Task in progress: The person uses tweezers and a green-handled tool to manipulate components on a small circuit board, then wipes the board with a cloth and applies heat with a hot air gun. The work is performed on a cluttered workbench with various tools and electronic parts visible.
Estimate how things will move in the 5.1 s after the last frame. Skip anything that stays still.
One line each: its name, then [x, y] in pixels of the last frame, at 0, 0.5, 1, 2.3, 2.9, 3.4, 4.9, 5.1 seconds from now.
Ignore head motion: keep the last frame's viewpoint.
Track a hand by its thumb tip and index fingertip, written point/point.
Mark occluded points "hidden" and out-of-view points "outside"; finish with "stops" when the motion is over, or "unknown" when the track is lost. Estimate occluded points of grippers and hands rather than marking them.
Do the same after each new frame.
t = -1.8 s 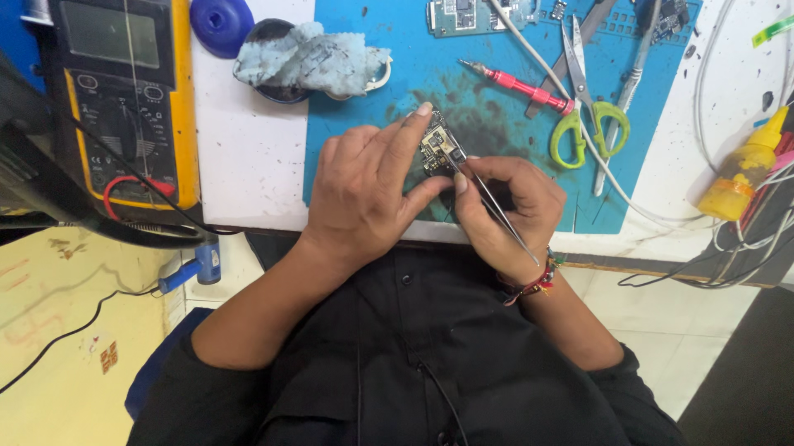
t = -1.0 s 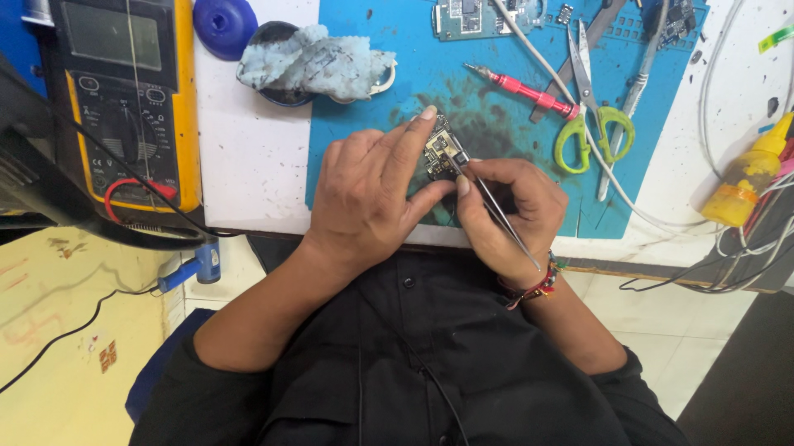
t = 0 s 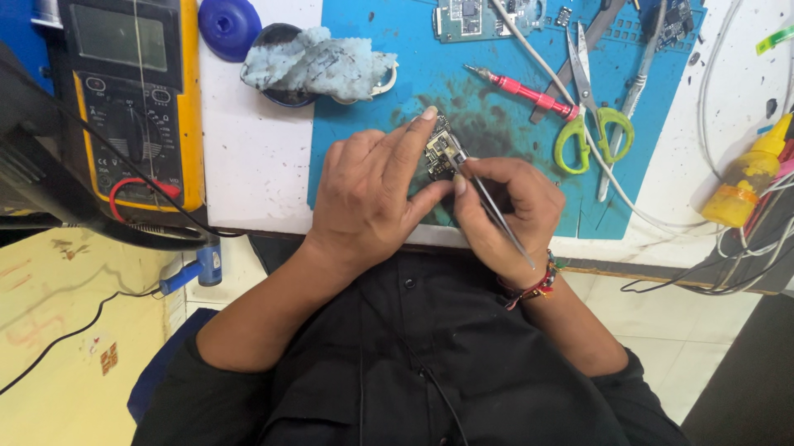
small black circuit board: [442, 147] [441, 146] [442, 145] [467, 131] [465, 122] [447, 130] [445, 124] [442, 121]
metal tweezers: [490, 206] [492, 205] [495, 201] [554, 179] [530, 185] [511, 189] [550, 173] [547, 171]
left hand: [446, 187]/[427, 109] [444, 187]/[427, 107] [446, 186]/[427, 105] [438, 161]/[433, 147] [455, 165]/[460, 66] [444, 173]/[438, 78] [438, 160]/[436, 93] [432, 153]/[435, 103]
right hand: [463, 179]/[472, 166] [464, 179]/[473, 165] [468, 176]/[478, 164] [524, 176]/[529, 160] [495, 156]/[502, 138] [475, 163]/[478, 149] [526, 161]/[542, 133] [520, 162]/[540, 134]

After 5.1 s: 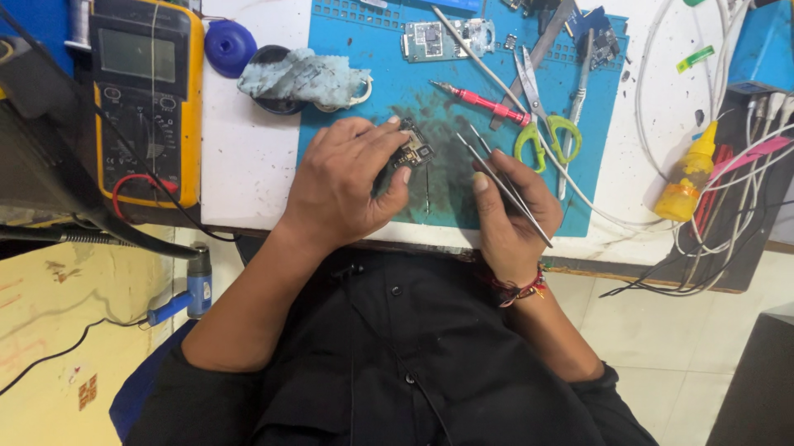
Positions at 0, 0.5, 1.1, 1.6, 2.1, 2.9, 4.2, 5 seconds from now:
small black circuit board: [411, 147] [408, 150] [408, 151] [407, 153] [406, 154] [406, 153] [411, 167] [414, 184]
metal tweezers: [506, 188] [502, 194] [451, 223] [449, 223] [447, 223] [447, 222] [437, 161] [394, 248]
black and yellow hot air gun: [35, 107] [35, 107] [35, 107] [35, 107] [35, 107] [35, 107] [20, 135] [436, 327]
left hand: [404, 174]/[403, 133] [399, 175]/[401, 137] [401, 183]/[407, 113] [398, 183]/[408, 116] [392, 177]/[408, 116] [393, 177]/[406, 115] [104, 180]/[86, 174] [361, 305]/[347, 254]
right hand: [483, 182]/[496, 157] [475, 184]/[488, 160] [437, 212]/[439, 191] [436, 214]/[436, 194] [432, 216]/[434, 195] [429, 215]/[436, 195] [420, 204]/[418, 131] [387, 254]/[379, 250]

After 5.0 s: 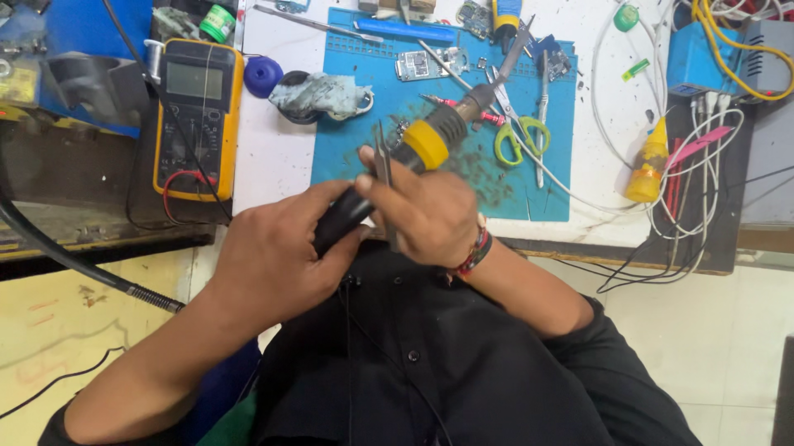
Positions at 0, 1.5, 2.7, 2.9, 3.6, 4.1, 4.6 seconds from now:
metal tweezers: [385, 186] [443, 130] [431, 186] stops
black and yellow hot air gun: [412, 156] [297, 139] stops
left hand: [357, 233]/[345, 185] [264, 122]/[264, 130] [286, 111]/[284, 125] [287, 112]/[285, 125] [287, 110]/[285, 126] [293, 109]/[290, 125] [294, 108]/[291, 126]
right hand: [379, 197]/[372, 180] [417, 153]/[427, 99] [422, 197]/[416, 171] [421, 198]/[416, 171] [422, 190]/[417, 169] stops

